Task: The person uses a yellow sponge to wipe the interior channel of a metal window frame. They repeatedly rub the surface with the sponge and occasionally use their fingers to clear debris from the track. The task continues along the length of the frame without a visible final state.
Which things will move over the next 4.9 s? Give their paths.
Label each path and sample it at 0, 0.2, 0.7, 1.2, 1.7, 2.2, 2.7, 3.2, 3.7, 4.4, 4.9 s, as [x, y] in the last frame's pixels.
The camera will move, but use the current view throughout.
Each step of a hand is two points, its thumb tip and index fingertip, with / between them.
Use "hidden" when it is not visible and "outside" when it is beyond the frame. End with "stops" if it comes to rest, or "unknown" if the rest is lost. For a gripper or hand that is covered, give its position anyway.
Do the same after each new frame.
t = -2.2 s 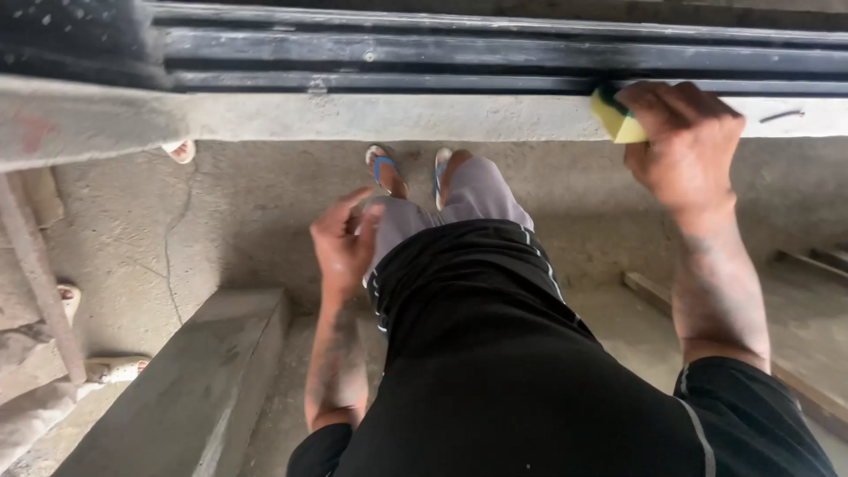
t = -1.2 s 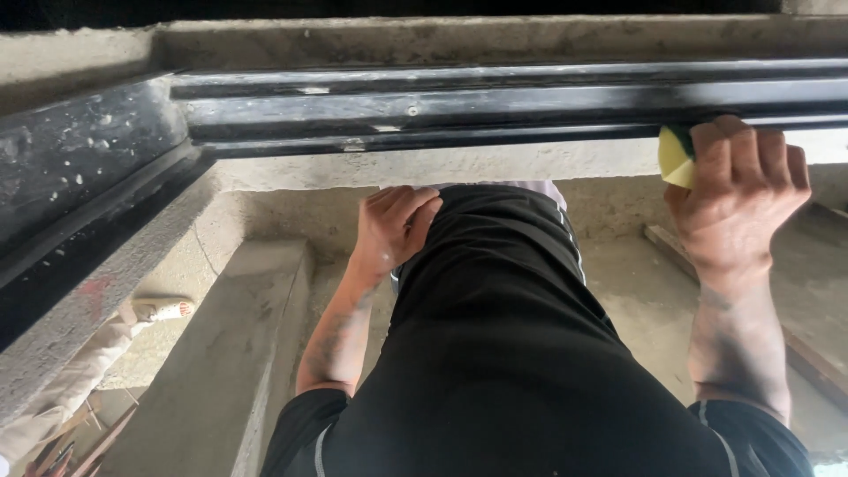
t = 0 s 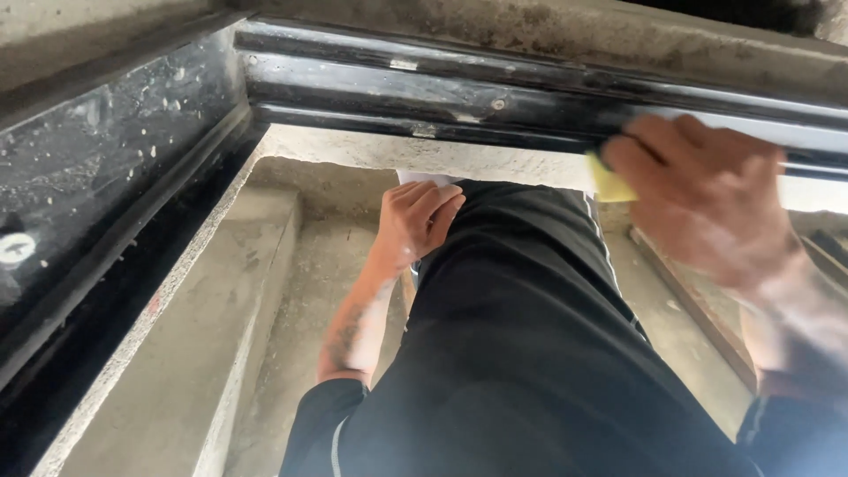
yellow sponge with green scouring pad: [611, 176] [507, 165] [509, 156] [523, 158] [486, 157] [467, 159] [458, 160] [457, 158] [417, 160] [513, 158] [593, 192]
left hand: [461, 195]/[456, 198] [469, 198]/[467, 200] [465, 200]/[461, 202] [458, 199]/[455, 202] [446, 191]/[441, 200] [453, 184]/[446, 192] [449, 182]/[447, 191] [448, 177]/[435, 202] [444, 183]/[430, 199] [341, 182]/[342, 135] [444, 161]/[400, 138]
right hand: [660, 145]/[623, 169] [535, 119]/[530, 152] [541, 120]/[537, 138] [564, 124]/[547, 149] [537, 122]/[509, 148] [537, 118]/[499, 151] [532, 123]/[490, 157] [520, 117]/[492, 153] [450, 114]/[454, 156] [511, 139]/[524, 137] [545, 187]/[623, 177]

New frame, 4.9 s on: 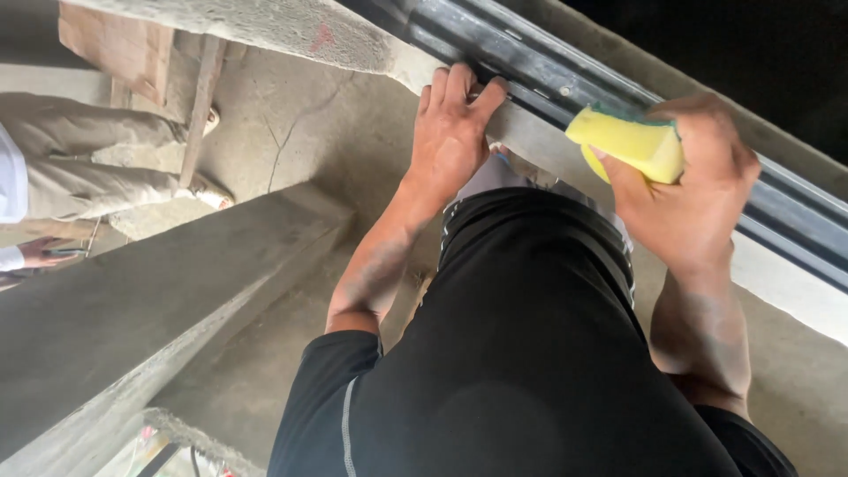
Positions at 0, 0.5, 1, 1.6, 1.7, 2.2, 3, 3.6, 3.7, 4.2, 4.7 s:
yellow sponge with green scouring pad: [628, 146] [653, 165] [781, 157] [781, 162] [775, 160] [783, 153] [781, 156] [782, 154] [782, 153] [783, 151] [760, 160]
left hand: [515, 141]/[497, 91] [461, 110]/[499, 79] [480, 97]/[509, 90] [482, 118]/[526, 94] [482, 102]/[521, 90] [505, 109]/[518, 61] [474, 122]/[510, 85] [465, 125]/[501, 82] [474, 127]/[515, 88] [493, 130]/[548, 101] [477, 118]/[509, 83]
right hand: [592, 138]/[654, 131] [616, 149]/[679, 145] [771, 143]/outside [764, 151]/[838, 141] [754, 151]/[834, 142] [767, 148]/[835, 127] [765, 153]/[821, 134] [774, 150]/[827, 135] [772, 148]/[831, 126] [776, 144]/[835, 129] [754, 152]/[810, 133]

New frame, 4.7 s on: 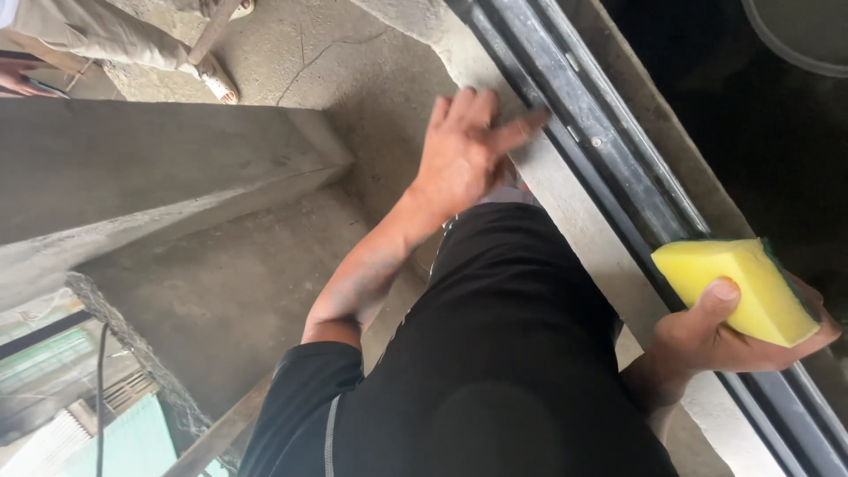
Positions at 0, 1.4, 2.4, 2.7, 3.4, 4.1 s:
yellow sponge with green scouring pad: [735, 289] [736, 281] [740, 273] [740, 270] [747, 287] [753, 287]
left hand: [499, 129]/[544, 108] [478, 111]/[529, 78] [461, 89]/[506, 34] [483, 113]/[533, 67] [467, 113]/[529, 75] [485, 132]/[540, 104]
right hand: [734, 280]/[790, 284] [736, 278]/[789, 287] [735, 269]/[844, 288] [734, 267]/[838, 284] [745, 286]/[803, 286] [746, 288]/[813, 285]

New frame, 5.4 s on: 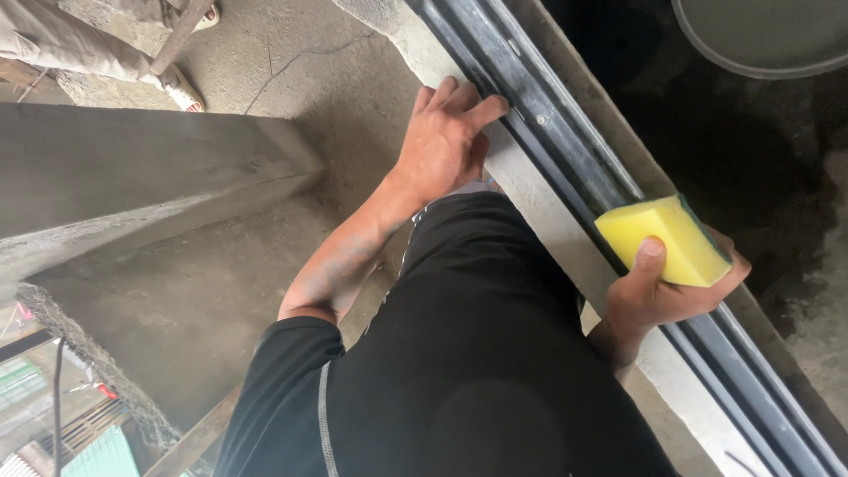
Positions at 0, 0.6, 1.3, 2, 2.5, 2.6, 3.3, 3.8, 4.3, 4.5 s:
yellow sponge with green scouring pad: [664, 240] [664, 239] [670, 242] [670, 242] [676, 242] [677, 241] [684, 236] stops
left hand: [463, 139]/[497, 114] [465, 141]/[516, 132] [450, 108]/[478, 87] [477, 101]/[503, 99] [487, 112]/[512, 104] [498, 117]/[513, 113] [483, 91]/[505, 93] [483, 104]/[513, 98] [471, 90]/[491, 74] [491, 106]/[512, 103]
right hand: [658, 244]/[709, 236] [657, 245]/[704, 236] [665, 243]/[719, 238] [669, 236]/[721, 238] [678, 238]/[733, 234] [677, 238]/[727, 236] [676, 232]/[747, 235] [683, 234]/[733, 236] [690, 234]/[763, 233] [684, 236]/[737, 234]

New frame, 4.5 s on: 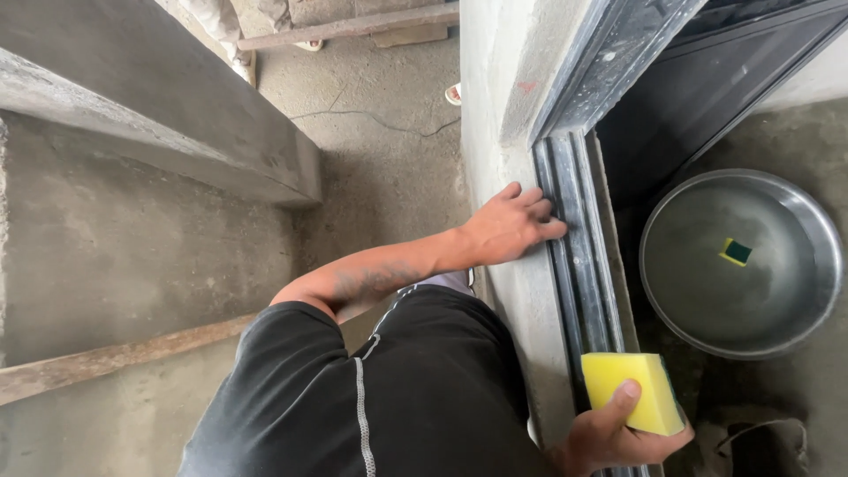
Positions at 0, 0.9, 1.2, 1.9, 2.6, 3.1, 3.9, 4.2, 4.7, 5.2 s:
left hand: [531, 226]/[547, 232] [542, 238]/[553, 237] [530, 181]/[548, 141] [523, 179]/[544, 168] [512, 170]/[538, 155] [470, 195]/[481, 193] [511, 164]/[532, 154] [512, 163]/[529, 153] [531, 156]/[532, 158] [531, 202]/[541, 205]

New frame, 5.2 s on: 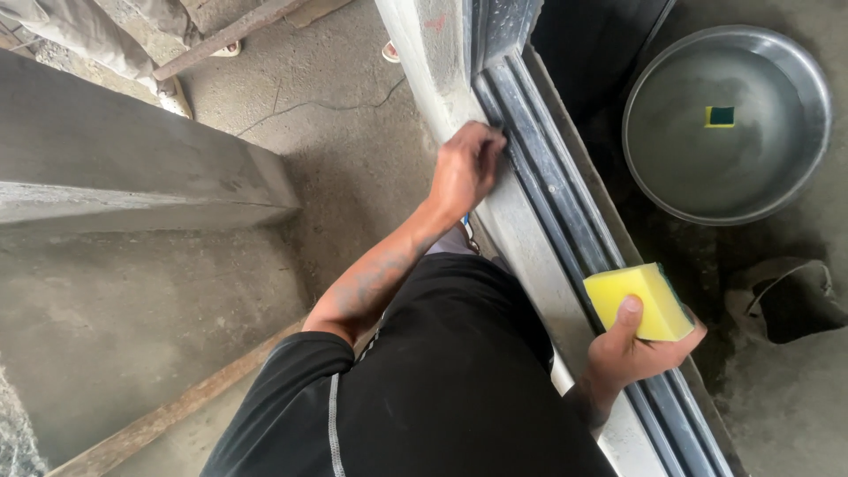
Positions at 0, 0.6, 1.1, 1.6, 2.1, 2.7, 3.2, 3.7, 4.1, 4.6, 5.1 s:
left hand: [490, 145]/[500, 145] [475, 118]/[485, 119] [492, 146]/[506, 148] [479, 107]/[479, 118] [473, 120]/[479, 110] [462, 123]/[474, 114] [471, 111]/[478, 116] [470, 100]/[476, 102] [462, 107]/[472, 111] [477, 99]/[466, 108] unknown
right hand: [637, 299]/[672, 304] [638, 298]/[681, 302] [648, 299]/[710, 309] [643, 295]/[706, 309] [655, 290]/[720, 312] [644, 300]/[702, 310] [639, 301]/[674, 304] [634, 302]/[681, 303] [635, 301]/[674, 304] [626, 301]/[672, 302] [628, 308]/[673, 307]

